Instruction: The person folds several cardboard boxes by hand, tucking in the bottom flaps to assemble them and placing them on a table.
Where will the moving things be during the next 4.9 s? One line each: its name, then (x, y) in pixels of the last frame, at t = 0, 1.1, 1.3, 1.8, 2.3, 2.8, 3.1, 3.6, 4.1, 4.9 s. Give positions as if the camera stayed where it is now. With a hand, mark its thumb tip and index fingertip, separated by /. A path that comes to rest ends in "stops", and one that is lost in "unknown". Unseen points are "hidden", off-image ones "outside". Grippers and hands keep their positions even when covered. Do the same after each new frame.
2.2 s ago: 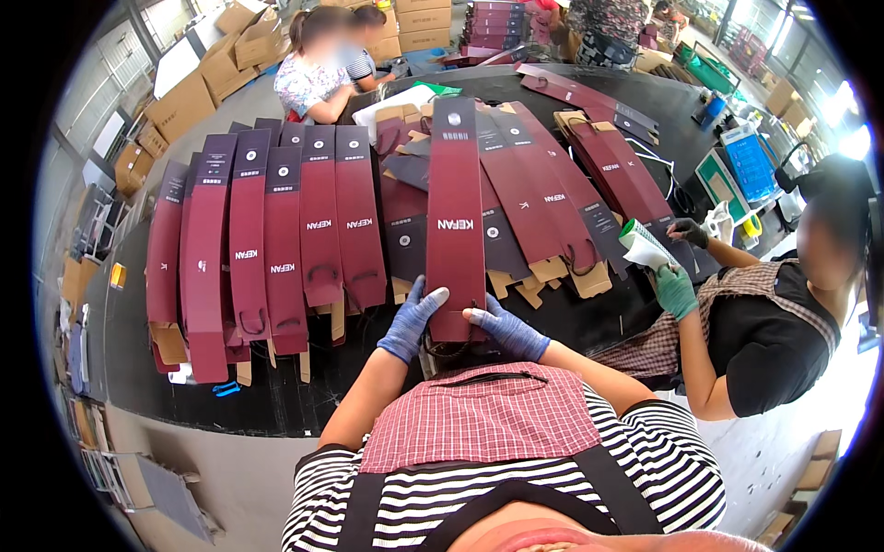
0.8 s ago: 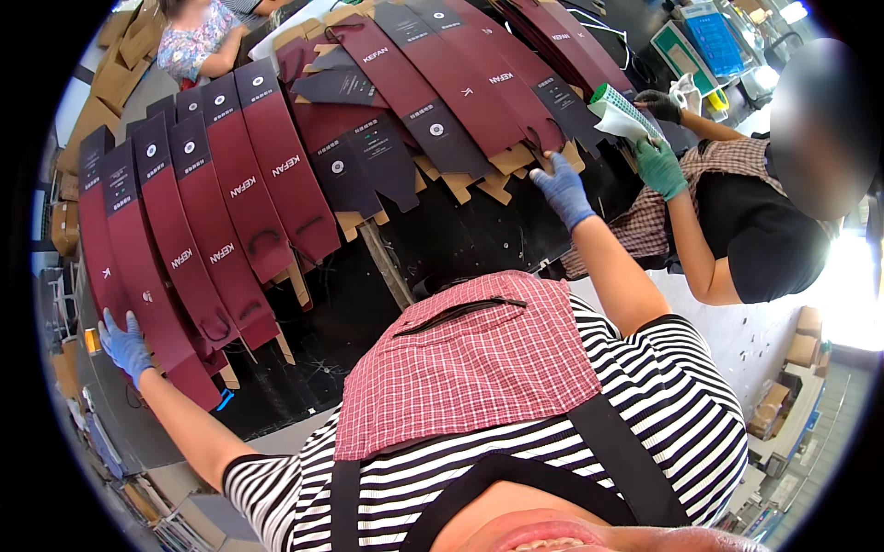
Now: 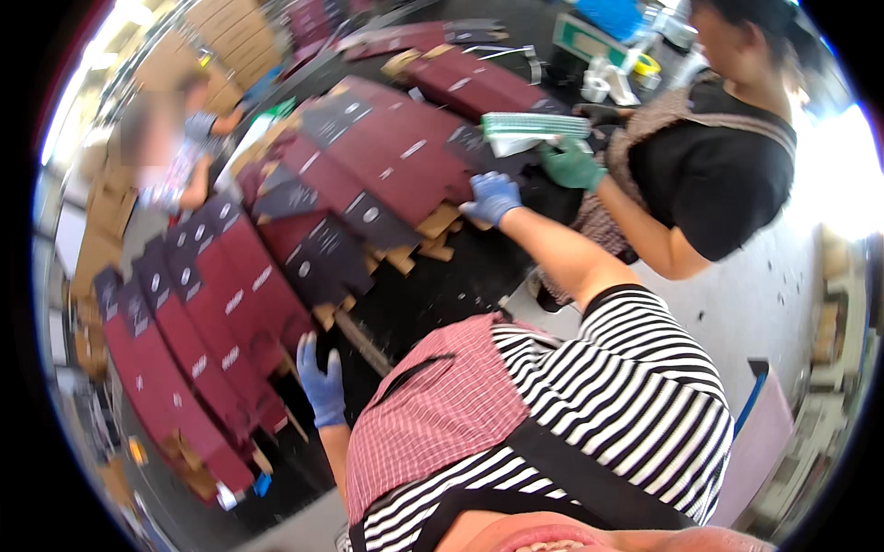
maroon and navy cardboard box: hidden (372, 167) (369, 178) (383, 194) (344, 203) (205, 341) (217, 358) (248, 320) (226, 281) (277, 338)
maroon and navy cardboard box: (389, 155) (413, 253) (409, 283) (414, 275) (414, 275) (414, 275) (414, 275) hidden hidden hidden
left hand: (332, 353)/(311, 335) (358, 297)/(349, 284) (357, 253)/(353, 255) (391, 274)/(377, 264) (337, 274)/(311, 245) (121, 367)/(101, 325) (150, 342)/(113, 278) (197, 303)/(125, 263) (220, 323)/(130, 267) (343, 371)/(228, 303)
right hand: (466, 207)/(482, 182) (452, 234)/(463, 232) (439, 271)/(449, 265) (453, 203)/(461, 193) (417, 190)/(408, 192) (226, 249)/(226, 135) (270, 396)/(200, 255) (286, 376)/(273, 179) (281, 357)/(275, 171) (342, 371)/(241, 197)

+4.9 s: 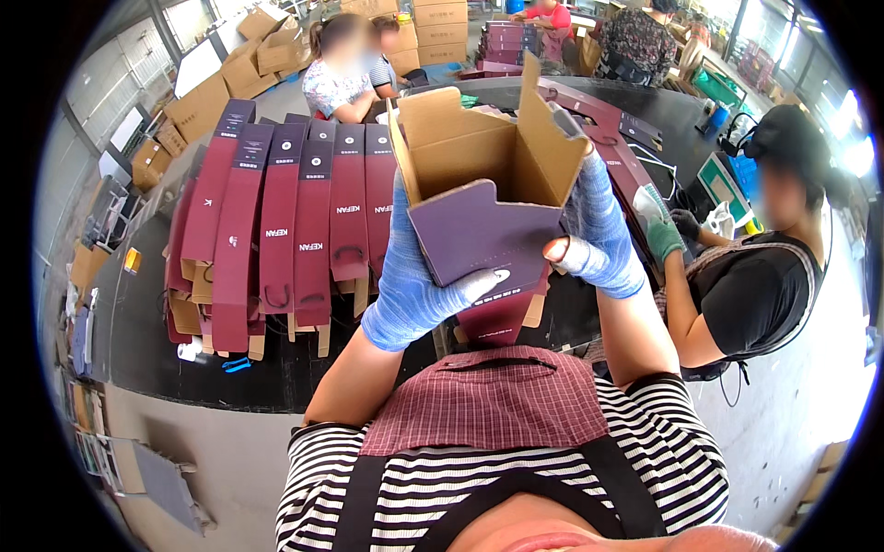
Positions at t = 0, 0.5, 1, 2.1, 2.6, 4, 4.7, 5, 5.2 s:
maroon and navy cardboard box: (486, 214) (482, 221) (510, 207) (523, 212) (493, 213) (475, 239) (480, 239) (477, 230) (491, 234)
left hand: (496, 275)/(441, 174) (498, 300)/(441, 185) (512, 301)/(454, 188) (512, 313)/(455, 202) (505, 308)/(455, 201) (461, 268)/(407, 131) (471, 260)/(393, 130) (480, 280)/(404, 123) (481, 282)/(478, 158)
right hand: (544, 251)/(551, 122) (544, 244)/(521, 160) (562, 200)/(560, 146) (667, 144)/(645, 83) (585, 264)/(544, 166) (538, 318)/(490, 225) (520, 301)/(480, 218) (527, 301)/(495, 236) (528, 298)/(496, 235)

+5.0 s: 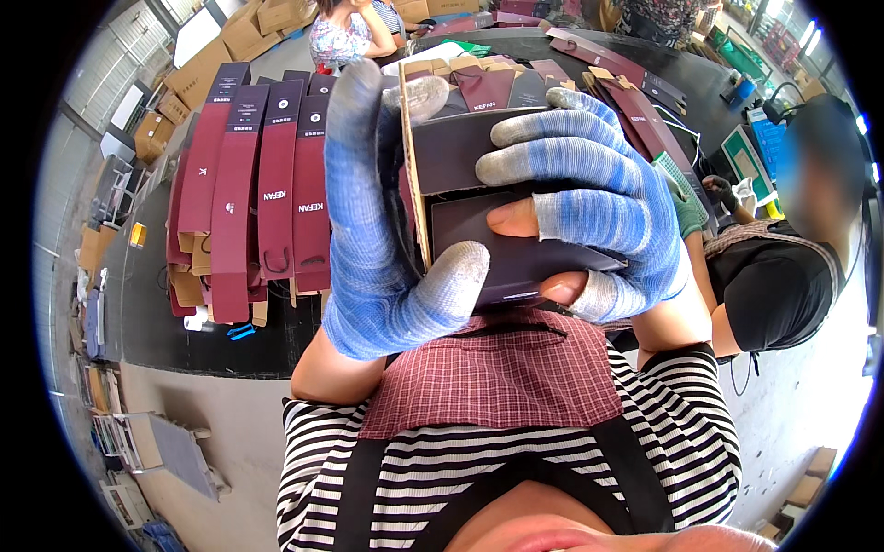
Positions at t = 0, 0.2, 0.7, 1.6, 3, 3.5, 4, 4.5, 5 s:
maroon and navy cardboard box: (483, 214) (503, 217) (516, 209) (514, 200) (501, 212) (513, 202) (513, 212) (520, 224) (519, 220)
left hand: (487, 282)/(382, 71) (488, 282)/(487, 116) (475, 271)/(506, 146) (459, 263)/(489, 183) (447, 340)/(471, 216) (439, 348)/(474, 191) (455, 310)/(481, 208) (436, 387)/(477, 222) (455, 384)/(492, 202)
right hand: (546, 305)/(508, 218) (546, 298)/(510, 214) (544, 306)/(545, 120) (536, 309)/(549, 188) (537, 327)/(539, 211) (600, 181)/(528, 76) (575, 184)/(524, 81) (581, 204)/(533, 81) (586, 194)/(536, 88)

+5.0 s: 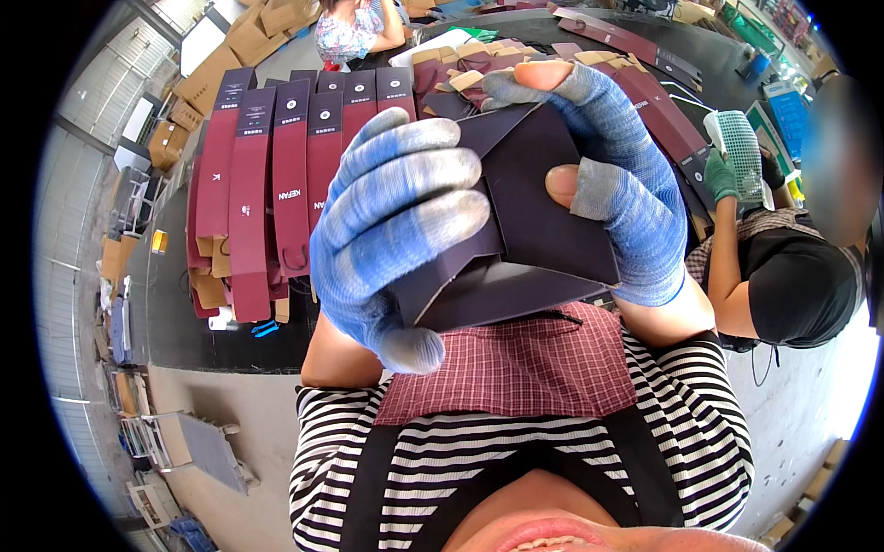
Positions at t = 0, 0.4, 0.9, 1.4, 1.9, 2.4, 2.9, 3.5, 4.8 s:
maroon and navy cardboard box: (500, 221) (503, 216) (507, 211) (498, 207) (487, 190) (579, 143) (494, 79) (158, 171) (187, 169)
maroon and navy cardboard box: hidden hidden hidden hidden hidden (489, 125) (489, 125) (489, 125) (564, 157)
left hand: (439, 390)/(472, 203) (459, 379)/(475, 213) (465, 367)/(479, 209) (481, 347)/(441, 143) (505, 287)/(465, 150) (539, 274)/(484, 176) (427, 237)/(371, 169) (175, 219)/(145, 199) (479, 232)/(481, 180)
right hand: (575, 188)/(517, 75) (580, 171)/(534, 71) (587, 166)/(529, 69) (598, 346)/(539, 71) (519, 297)/(547, 77) (613, 213)/(593, 159) (669, 82)/(630, 47) (586, 181)/(576, 170) (651, 204)/(644, 203)

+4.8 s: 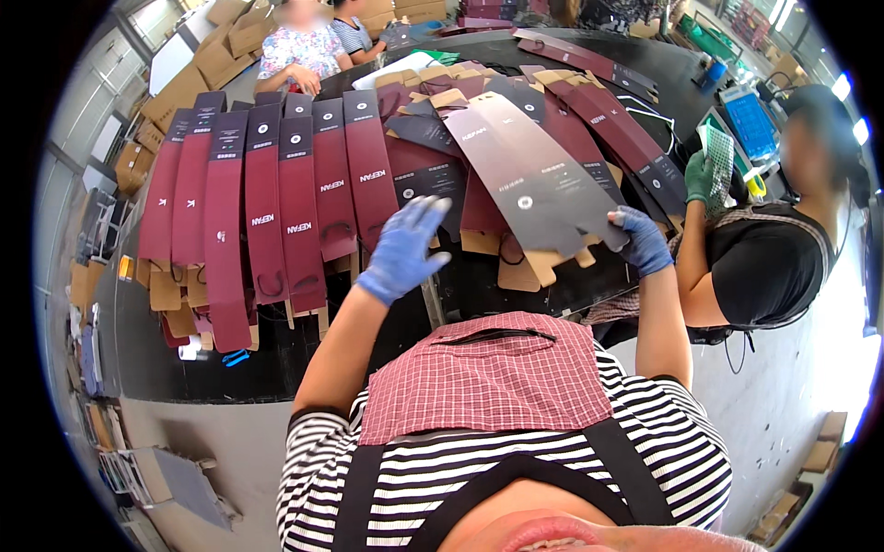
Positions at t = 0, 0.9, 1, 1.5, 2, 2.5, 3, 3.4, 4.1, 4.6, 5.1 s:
maroon and navy cardboard box: (528, 172) (420, 150) (436, 157) (443, 174) (449, 173) (440, 188) (429, 203) (426, 207) (443, 207) (454, 207) (452, 208)
left hand: (447, 251)/(447, 199) (390, 135)/(291, 54) (419, 133)/(313, 57) (388, 219)/(404, 128) (467, 262)/(381, 121) (477, 281)/(373, 122) (414, 223)/(340, 81) (398, 217)/(334, 98) (408, 260)/(420, 168) (419, 287)/(427, 202) (415, 283)/(430, 206)
right hand: (612, 212)/(605, 212) (493, 273)/(443, 102) (466, 246)/(438, 122) (543, 199)/(460, 131) (587, 222)/(550, 58) (524, 238)/(470, 165) (498, 244)/(463, 157) (493, 238)/(419, 153) (490, 311)/(471, 126) (496, 316)/(469, 121) (497, 317)/(467, 134)

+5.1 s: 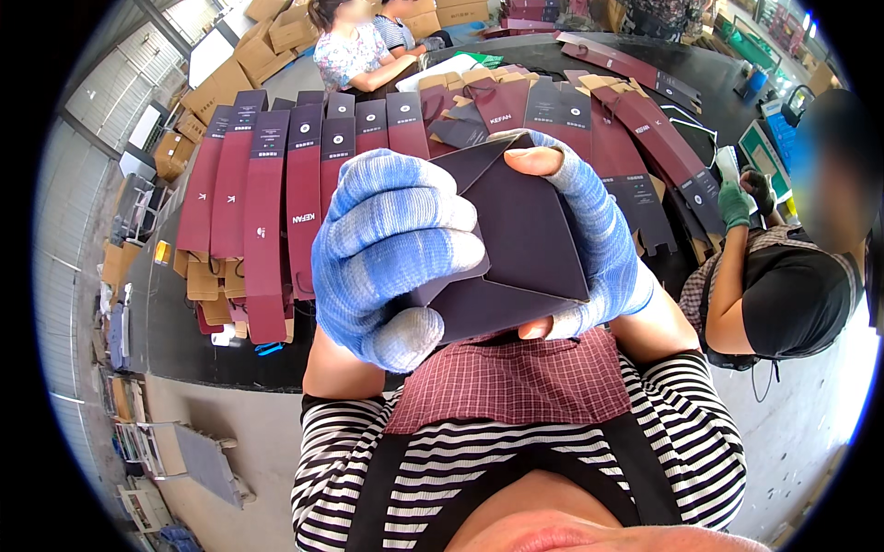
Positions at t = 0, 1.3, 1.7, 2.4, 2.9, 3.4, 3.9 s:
maroon and navy cardboard box: (490, 241) (484, 239) (485, 230) (458, 192) (602, 154) (369, 142) (372, 161)
left hand: (450, 315)/(469, 241) (459, 338)/(459, 255) (438, 313)/(464, 223) (458, 284)/(365, 150) (507, 298)/(471, 207) (379, 218)/(325, 189) (383, 224)/(356, 198)
right hand: (527, 347)/(509, 164) (520, 343)/(502, 177) (519, 331)/(510, 168) (495, 292)/(525, 146) (713, 144)/(679, 101) (588, 199)/(588, 183) (576, 262)/(586, 255)

